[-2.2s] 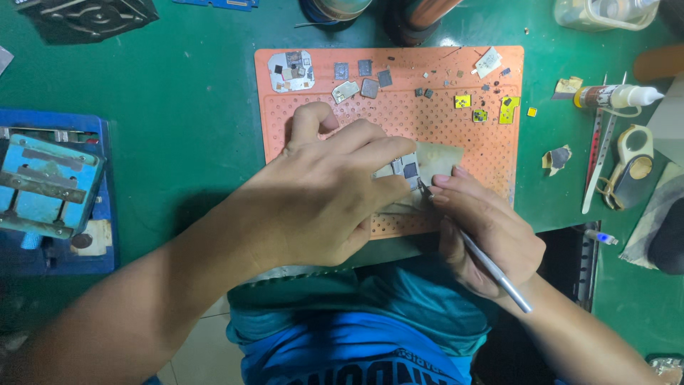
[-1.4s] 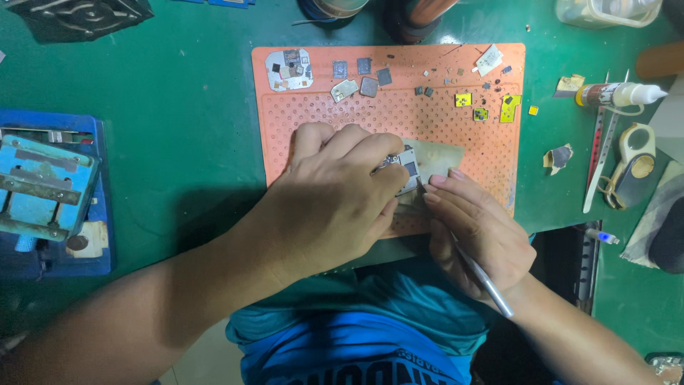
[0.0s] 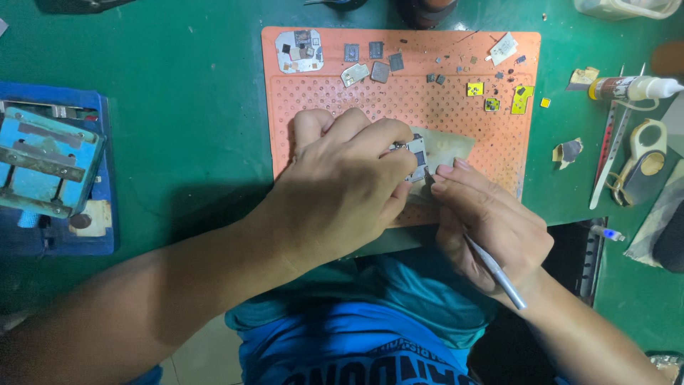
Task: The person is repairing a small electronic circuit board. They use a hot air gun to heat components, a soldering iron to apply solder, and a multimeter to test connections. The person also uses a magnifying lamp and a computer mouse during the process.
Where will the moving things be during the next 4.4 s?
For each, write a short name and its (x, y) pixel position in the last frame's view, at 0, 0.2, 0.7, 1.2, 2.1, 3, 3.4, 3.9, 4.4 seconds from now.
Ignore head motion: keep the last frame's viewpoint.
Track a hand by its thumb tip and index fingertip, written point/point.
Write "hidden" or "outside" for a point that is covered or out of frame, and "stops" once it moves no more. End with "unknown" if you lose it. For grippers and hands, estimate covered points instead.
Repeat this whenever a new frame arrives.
silver craft knife: (476, 246) (474, 248) (476, 248) (478, 248) (474, 244) (481, 248) (533, 233) (567, 225) (539, 233)
small phone circuit board: (403, 163) (403, 163) (404, 163) (405, 162) (405, 163) (405, 164) (406, 165) (419, 186) (434, 194)
left hand: (397, 174)/(386, 183) (394, 178)/(384, 186) (392, 181)/(384, 184) (395, 179)/(382, 186) (392, 180)/(385, 189) (398, 184)/(384, 187) (391, 186)/(396, 178) (380, 203)/(462, 148) (412, 247)/(417, 176)
right hand: (449, 220)/(438, 191) (447, 224)/(438, 190) (449, 220)/(440, 195) (447, 219)/(437, 193) (446, 221)/(437, 188) (450, 220)/(441, 194) (510, 213)/(485, 187) (542, 205)/(509, 178) (506, 204)/(493, 177)

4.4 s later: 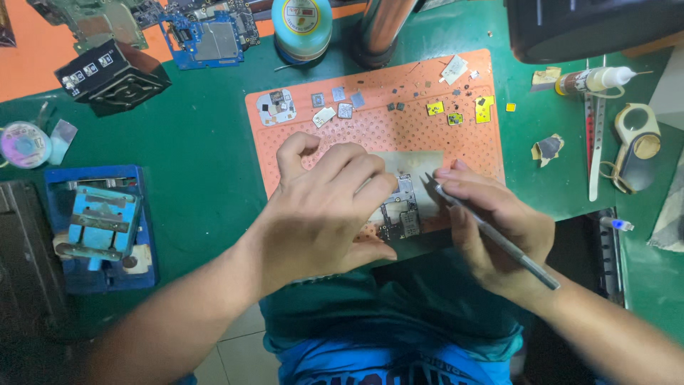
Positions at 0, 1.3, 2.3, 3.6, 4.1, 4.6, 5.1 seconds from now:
silver craft knife: (492, 232) (460, 234) (463, 234) stops
left hand: (389, 257)/(371, 195) (372, 243)/(382, 181) (380, 245)/(380, 180) (378, 240)/(375, 185) (377, 232)/(380, 182) stops
right hand: (457, 209)/(446, 187) (431, 222)/(420, 199) (431, 220)/(418, 202) (430, 216)/(420, 202) stops

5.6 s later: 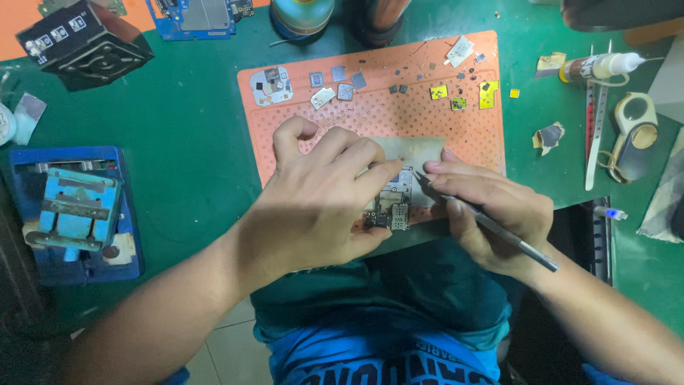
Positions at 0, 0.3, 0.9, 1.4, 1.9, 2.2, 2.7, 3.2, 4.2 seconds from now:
silver craft knife: (484, 220) (486, 224) (506, 217) (456, 209) (498, 199) (450, 233) (434, 238) (469, 231) (455, 233)
small phone circuit board: (391, 200) (392, 201) (403, 195) (407, 193) (411, 181) (409, 176) (406, 175) stops
left hand: (381, 230)/(387, 166) (379, 232)/(394, 169) (352, 202)/(396, 170) (397, 212)/(368, 182) (388, 220)/(374, 170) (397, 212)/(369, 173) (378, 202)/(361, 176) (355, 170)/(364, 167) (386, 201)/(371, 167)
right hand: (453, 205)/(435, 186) (454, 208)/(436, 189) (468, 199)/(450, 184) (393, 230)/(429, 207) (462, 190)/(450, 156) (429, 219)/(426, 196) (406, 224)/(408, 201) (429, 206)/(429, 198) (419, 211)/(412, 197)

